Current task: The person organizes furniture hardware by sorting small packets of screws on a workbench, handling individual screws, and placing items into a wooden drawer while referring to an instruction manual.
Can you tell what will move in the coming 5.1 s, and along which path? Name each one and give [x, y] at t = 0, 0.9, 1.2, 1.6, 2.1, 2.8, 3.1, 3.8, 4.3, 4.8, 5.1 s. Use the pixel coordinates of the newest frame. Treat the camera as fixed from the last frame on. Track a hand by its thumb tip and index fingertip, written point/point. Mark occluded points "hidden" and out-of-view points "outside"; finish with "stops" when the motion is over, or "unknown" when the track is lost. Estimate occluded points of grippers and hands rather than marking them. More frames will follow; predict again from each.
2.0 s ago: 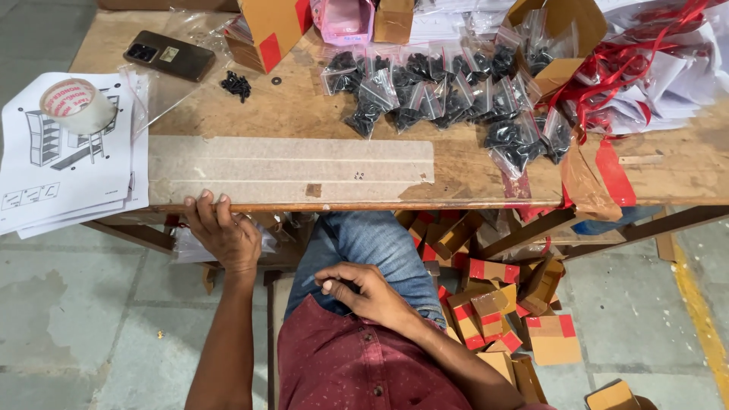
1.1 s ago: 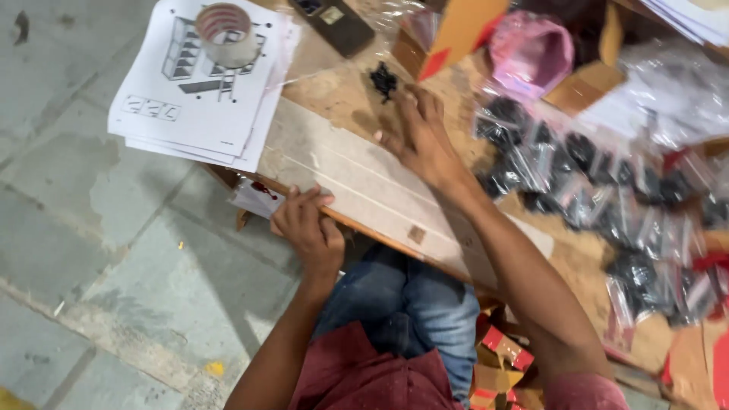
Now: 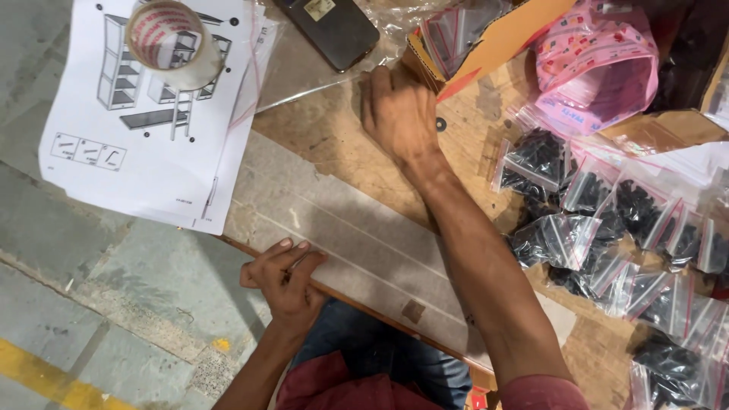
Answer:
bunch of black screws: hidden [383, 119] [368, 140] [370, 136] [376, 136] [391, 132] [392, 130] [386, 130] [359, 125] [342, 128] [343, 127]
left hand: [312, 267]/[321, 259] [328, 99]/[361, 78] [311, 115]/[345, 86] [309, 115]/[346, 88] [305, 114]/[346, 82] [359, 123]/[375, 103] [364, 125]/[378, 109] [389, 137]/[384, 111] [354, 130]/[348, 101] [328, 121]/[329, 96] [326, 120]/[326, 95]
right hand: [362, 80]/[378, 85] [386, 59]/[376, 87] [417, 61]/[396, 83] [442, 58]/[425, 80] [458, 53]/[443, 81] [453, 54]/[433, 81] [453, 57]/[434, 81] [456, 57]/[435, 78] [440, 55]/[419, 80] [373, 83]/[357, 98] [357, 111]/[345, 94]

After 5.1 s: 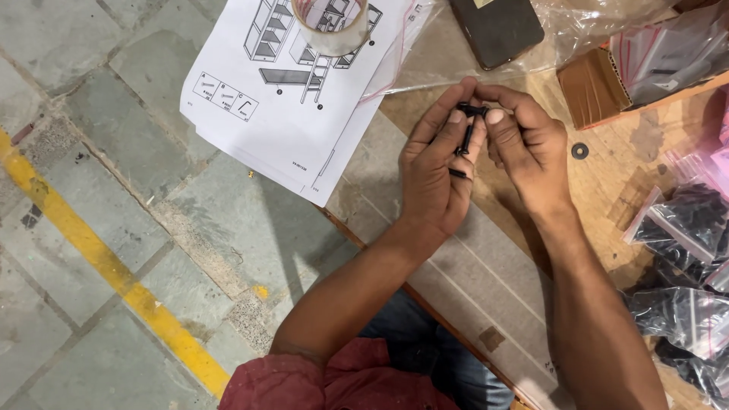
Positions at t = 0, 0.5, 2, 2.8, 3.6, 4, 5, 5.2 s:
bunch of black screws: [467, 125] [464, 128] [443, 127] [438, 130] [438, 129] [446, 129] [453, 136] [451, 134]
left hand: [455, 116]/[464, 87] [443, 110]/[467, 81] [418, 105]/[444, 82] [415, 106]/[441, 84] [415, 106]/[443, 83] [419, 107]/[452, 81] [426, 110]/[463, 90] [427, 111]/[458, 93]
right hand: [495, 114]/[484, 90] [493, 108]/[484, 97] [587, 77]/[514, 72] [543, 91]/[518, 77] [535, 92]/[513, 76] [522, 98]/[497, 105] [531, 91]/[482, 83] [527, 95]/[480, 85]

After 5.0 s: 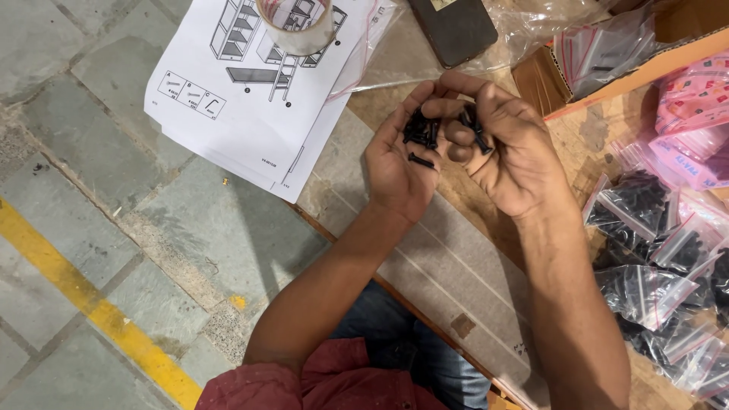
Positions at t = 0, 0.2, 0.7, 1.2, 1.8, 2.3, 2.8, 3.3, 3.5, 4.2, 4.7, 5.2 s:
bunch of black screws: [423, 132] [421, 131] [421, 129] [423, 128] [419, 127] [417, 129] [416, 127] [425, 127] [418, 129] [396, 141] [376, 127] [362, 125]
left hand: [396, 109]/[430, 89] [397, 111]/[426, 92] [395, 104]/[431, 83] [395, 102]/[431, 81] [388, 103]/[424, 79] [391, 104]/[420, 85] [388, 99]/[420, 77] [394, 100]/[425, 79] [393, 100]/[425, 79] [373, 90]/[396, 122] [351, 82]/[379, 108] [340, 95]/[356, 82]
right hand: [491, 85]/[446, 79] [488, 90]/[444, 82] [475, 92]/[447, 101] [567, 59]/[467, 60] [621, 72]/[484, 47] [574, 62]/[492, 46] [492, 115]/[491, 30] [453, 145]/[444, 48] [475, 122]/[493, 27] [459, 87]/[452, 85] [470, 74]/[454, 75] [428, 98]/[416, 85]

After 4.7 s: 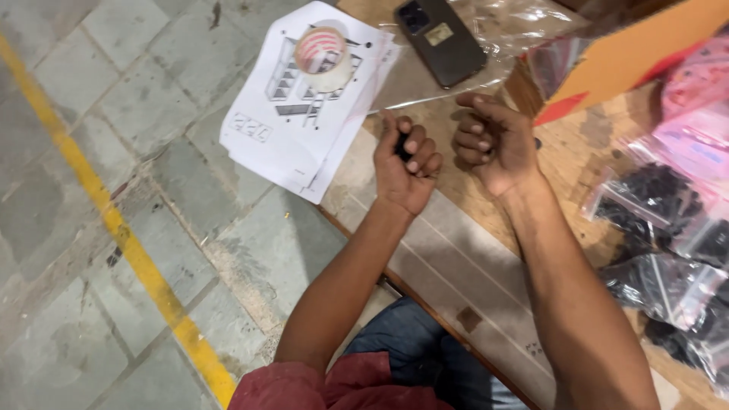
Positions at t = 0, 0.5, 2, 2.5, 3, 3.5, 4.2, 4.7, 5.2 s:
bunch of black screws: [403, 146] [392, 145] [372, 144] [379, 142] [377, 150] [381, 153] [387, 150] stops
left hand: [384, 112]/[405, 130] [374, 122]/[387, 111] [361, 118]/[373, 122] [361, 120]/[377, 119] [364, 118]/[376, 125] [375, 119]/[384, 136] [376, 124]/[386, 131] stops
right hand: [480, 101]/[467, 103] [444, 121]/[436, 112] [386, 168]/[408, 134] [380, 162]/[409, 107] [396, 150]/[406, 110] [453, 99]/[431, 114] [455, 151]/[446, 95] [446, 119]/[441, 101] [439, 136]/[433, 100]

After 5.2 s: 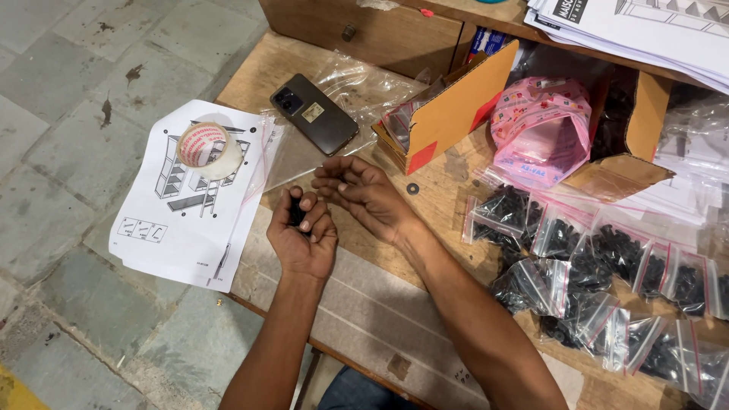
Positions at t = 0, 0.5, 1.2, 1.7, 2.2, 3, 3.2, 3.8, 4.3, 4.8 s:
bunch of black screws: [296, 213] [296, 213] [310, 203] [312, 203] [359, 206] [373, 200] [376, 199] [394, 190] hidden hidden
left hand: [284, 191]/[294, 195] [285, 191]/[295, 194] [286, 186]/[302, 171] [286, 184]/[303, 165] [338, 181]/[351, 162] [331, 199]/[333, 192] [335, 199]/[337, 193] [340, 185]/[348, 169] [313, 189]/[312, 177] [315, 187]/[316, 179]
right hand: [341, 192]/[328, 163] [347, 167]/[330, 164] [322, 181]/[316, 165] [337, 168]/[328, 161] [346, 185]/[324, 176] [368, 163]/[372, 194] [350, 182]/[359, 202] [393, 153]/[382, 176] [347, 192]/[350, 186] [347, 205]/[348, 194]

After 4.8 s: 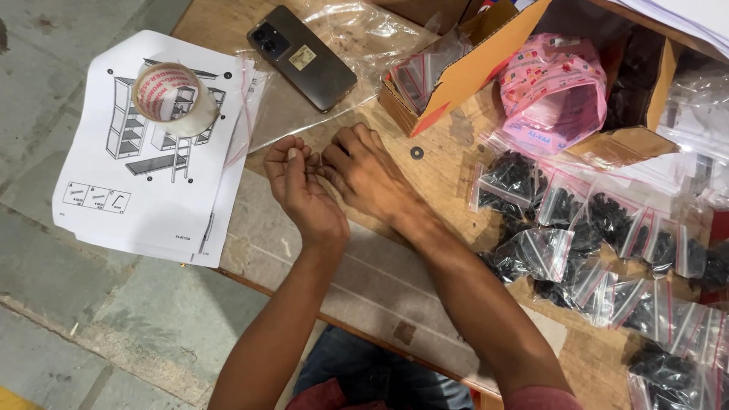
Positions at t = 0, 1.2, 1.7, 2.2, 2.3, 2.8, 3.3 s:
large clear plastic bag of black hardware: [697, 97] [697, 97] [697, 97] [673, 97] [673, 100] [699, 131] outside
left hand: [292, 153]/[292, 143] [297, 159]/[301, 153] [295, 173]/[297, 172] [310, 178]/[309, 171] [312, 175]/[310, 169] [313, 174]/[314, 172] [318, 186]/[321, 185]
right hand: [328, 172]/[328, 161] [374, 178]/[386, 168] [689, 114]/[682, 122] [723, 81]/[687, 77] [710, 91]/[690, 88] [723, 119]/[728, 131] outside

